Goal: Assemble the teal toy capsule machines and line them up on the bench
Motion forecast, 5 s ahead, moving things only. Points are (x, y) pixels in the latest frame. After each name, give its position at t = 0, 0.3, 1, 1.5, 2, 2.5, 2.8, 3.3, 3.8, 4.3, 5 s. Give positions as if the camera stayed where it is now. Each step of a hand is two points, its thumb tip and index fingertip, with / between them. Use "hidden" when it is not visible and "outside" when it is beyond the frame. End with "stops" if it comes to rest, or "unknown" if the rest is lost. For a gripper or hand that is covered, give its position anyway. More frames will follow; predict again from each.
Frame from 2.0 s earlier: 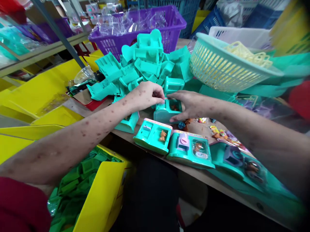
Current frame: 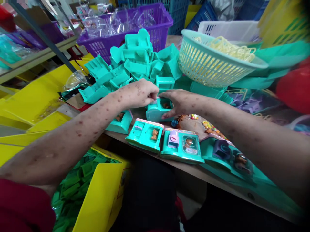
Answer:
teal toy capsule machine: (120, 122) (120, 122) (120, 122) (120, 122) (117, 122) (118, 121) (117, 122) (119, 124) (118, 126) (129, 130) hidden
left hand: (153, 101)/(153, 102) (153, 102)/(153, 103) (152, 104)/(154, 102) (103, 114)/(106, 113) (107, 114)/(107, 114) (106, 115)/(106, 115) (107, 115)/(108, 116) (110, 117)/(114, 110) (112, 138)/(121, 112) (134, 149)/(145, 119) outside/(296, 146)
right hand: (162, 119)/(157, 97) (162, 119)/(156, 98) (162, 119)/(157, 98) (164, 115)/(156, 93) (111, 134)/(118, 113) (115, 131)/(118, 113) (115, 131)/(118, 113) (119, 132)/(120, 110) unknown

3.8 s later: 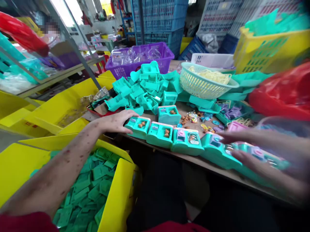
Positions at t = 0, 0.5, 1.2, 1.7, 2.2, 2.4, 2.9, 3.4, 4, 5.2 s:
teal toy capsule machine: (138, 127) (148, 129) hidden hidden hidden hidden hidden (144, 129) stops
small lilac plastic dispenser piece: hidden hidden hidden hidden hidden hidden (267, 111) (230, 174) (200, 136) (155, 128)
small lilac plastic dispenser piece: hidden hidden hidden hidden hidden hidden hidden hidden (128, 127) (144, 125)
left hand: (136, 134)/(141, 116) (152, 142)/(159, 121) (272, 135)/(258, 132) (230, 115)/(223, 111) (240, 115)/(245, 107) (237, 116)/(244, 109) (281, 125)/(267, 113) (230, 191)/(232, 167) (142, 125)/(141, 124) (154, 129)/(157, 122)

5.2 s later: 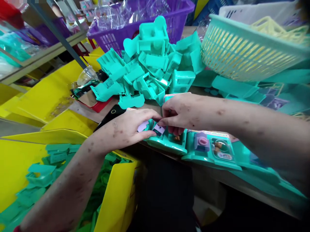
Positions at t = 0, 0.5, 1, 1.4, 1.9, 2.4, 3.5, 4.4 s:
small lilac plastic dispenser piece: (143, 126) (143, 120) hidden hidden hidden hidden hidden hidden
left hand: (157, 133)/(163, 120) (160, 133)/(160, 123) (161, 138)/(166, 133) (159, 136)/(165, 137) (159, 131)/(161, 140) (158, 134)/(156, 144) (146, 141)/(158, 133) (154, 146)/(158, 134)
right hand: (160, 124)/(167, 128) (160, 126)/(163, 118) unknown

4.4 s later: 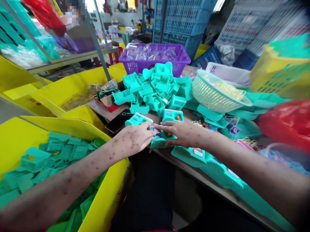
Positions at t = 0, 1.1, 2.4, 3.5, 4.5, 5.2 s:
small lilac plastic dispenser piece: hidden (132, 110) (129, 111) (134, 113) (136, 115) (136, 115)
left hand: (154, 139)/(157, 132) (136, 118)/(140, 104) (134, 113)/(132, 112) (136, 116)/(134, 111) (136, 118)/(136, 115) (136, 118)/(137, 112)
right hand: (166, 144)/(153, 126) (150, 122)/(148, 109) (142, 124)/(141, 112) (146, 133)/(141, 117) stops

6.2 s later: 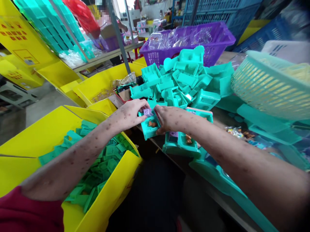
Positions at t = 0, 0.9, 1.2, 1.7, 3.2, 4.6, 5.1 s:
teal toy capsule machine: (150, 123) (150, 124) (150, 124) (151, 124) (147, 130) (152, 121) (153, 121)
small lilac plastic dispenser piece: (147, 112) (147, 113) (148, 113) (151, 113) (146, 119) stops
left hand: (147, 116)/(149, 111) (147, 115)/(147, 112) (148, 115)/(148, 111) (150, 117)/(152, 113) (144, 119)/(142, 121) (148, 118)/(146, 114) (149, 113)/(148, 115)

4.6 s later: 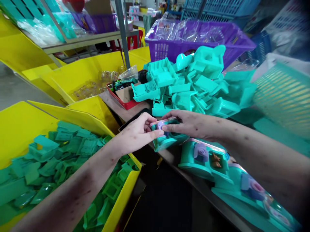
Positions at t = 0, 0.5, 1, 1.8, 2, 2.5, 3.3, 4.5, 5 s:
small lilac plastic dispenser piece: (160, 126) (161, 129) (163, 129) (162, 127) (162, 127) (159, 128) (164, 129) (164, 130) (165, 131)
left hand: (165, 132)/(158, 124) (168, 125)/(161, 125) (164, 125)/(161, 126) (165, 125)/(161, 124) (165, 125)/(161, 125) (165, 137)/(158, 122) (166, 150)/(163, 119) (163, 152)/(157, 120) (163, 150)/(163, 122)

